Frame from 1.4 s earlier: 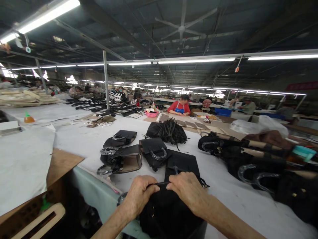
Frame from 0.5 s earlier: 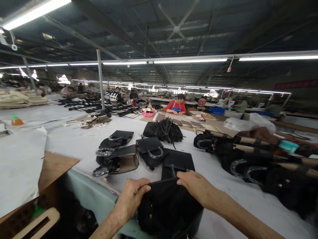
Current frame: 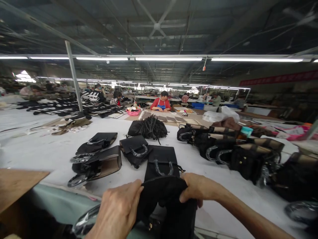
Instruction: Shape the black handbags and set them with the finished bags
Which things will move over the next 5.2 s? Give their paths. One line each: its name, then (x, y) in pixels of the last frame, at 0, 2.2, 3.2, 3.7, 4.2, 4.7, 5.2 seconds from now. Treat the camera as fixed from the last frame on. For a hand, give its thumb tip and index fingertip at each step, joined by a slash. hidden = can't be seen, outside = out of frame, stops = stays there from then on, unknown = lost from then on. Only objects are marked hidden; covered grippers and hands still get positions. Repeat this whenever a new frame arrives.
black handbag with plastic-wrapped handles: (164, 207) (152, 194) (153, 187) stops
left hand: (140, 190)/(142, 191) (132, 175)/(137, 171) (141, 172)/(142, 176) (138, 170)/(138, 175) (137, 169)/(136, 174) (140, 172)/(139, 168) (140, 166)/(136, 171)

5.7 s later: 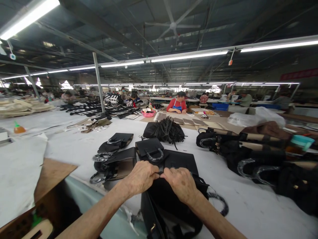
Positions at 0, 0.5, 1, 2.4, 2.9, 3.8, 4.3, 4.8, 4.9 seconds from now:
black handbag with plastic-wrapped handles: (171, 206) (169, 204) (171, 206) (169, 216) (166, 213) (170, 209) stops
left hand: (156, 174)/(152, 180) (154, 174)/(151, 181) (156, 174)/(152, 180) (143, 210)/(146, 196) (142, 188)/(146, 190) (146, 186)/(157, 177) (153, 187)/(161, 181) (159, 180)/(161, 185) (160, 180)/(161, 186)
right hand: (163, 175)/(168, 179) (177, 178)/(181, 182) (177, 181)/(182, 185) (183, 192)/(190, 193) (180, 187)/(190, 189) (177, 185)/(188, 191) (179, 183)/(186, 190) (177, 186)/(183, 187) (174, 186)/(177, 183)

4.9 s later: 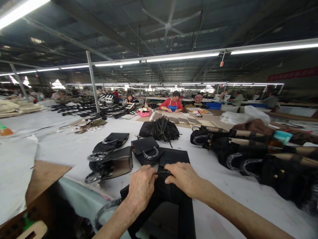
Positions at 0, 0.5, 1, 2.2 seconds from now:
black handbag with plastic-wrapped handles: (163, 202) (162, 202) (155, 203) (158, 209)
left hand: (154, 175)/(155, 180) (153, 174)/(154, 180) (128, 198)/(135, 186) (137, 183)/(135, 198)
right hand: (167, 180)/(170, 177) (160, 174)/(165, 178) (155, 171)/(160, 177) (147, 179)/(151, 183)

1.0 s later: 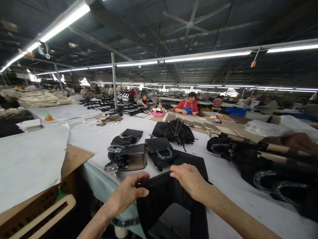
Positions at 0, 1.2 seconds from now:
black handbag with plastic-wrapped handles: (171, 204) (175, 211)
left hand: (146, 193)/(152, 183) (155, 180)/(152, 195)
right hand: (172, 172)/(176, 179) (164, 179)/(167, 183)

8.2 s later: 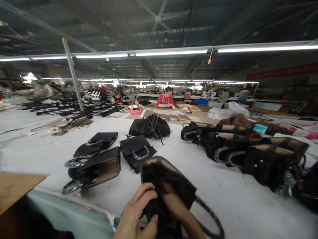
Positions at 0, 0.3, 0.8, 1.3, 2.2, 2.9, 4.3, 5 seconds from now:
black handbag with plastic-wrapped handles: (168, 194) (166, 194) (164, 192) (163, 193) (171, 193) (175, 187) (175, 185) (172, 183)
left hand: (150, 215)/(157, 198) (149, 206)/(156, 192) (152, 224)/(162, 207) (153, 217)/(149, 180) (143, 172)/(157, 157) (163, 166)/(162, 167) (159, 162)/(165, 157) (163, 162)/(166, 164)

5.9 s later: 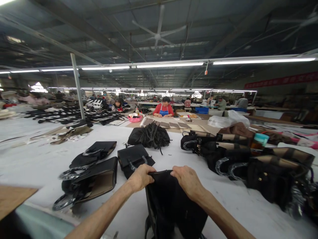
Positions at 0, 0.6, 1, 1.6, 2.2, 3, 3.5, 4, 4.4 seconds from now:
black handbag with plastic-wrapped handles: (174, 204) (175, 205) (176, 202) (173, 212) (176, 217) (176, 214) stops
left hand: (151, 182)/(156, 182) (155, 178)/(155, 182) (163, 169)/(161, 163) (148, 203)/(151, 196) (153, 195)/(163, 181) (167, 184)/(171, 187) (165, 179)/(168, 183) (163, 187)/(167, 191) (164, 178)/(166, 179)
right hand: (173, 171)/(176, 178) (166, 175)/(168, 177) (175, 171)/(178, 175) (190, 179)/(195, 186) (185, 184)/(188, 189) (184, 183)/(187, 187) stops

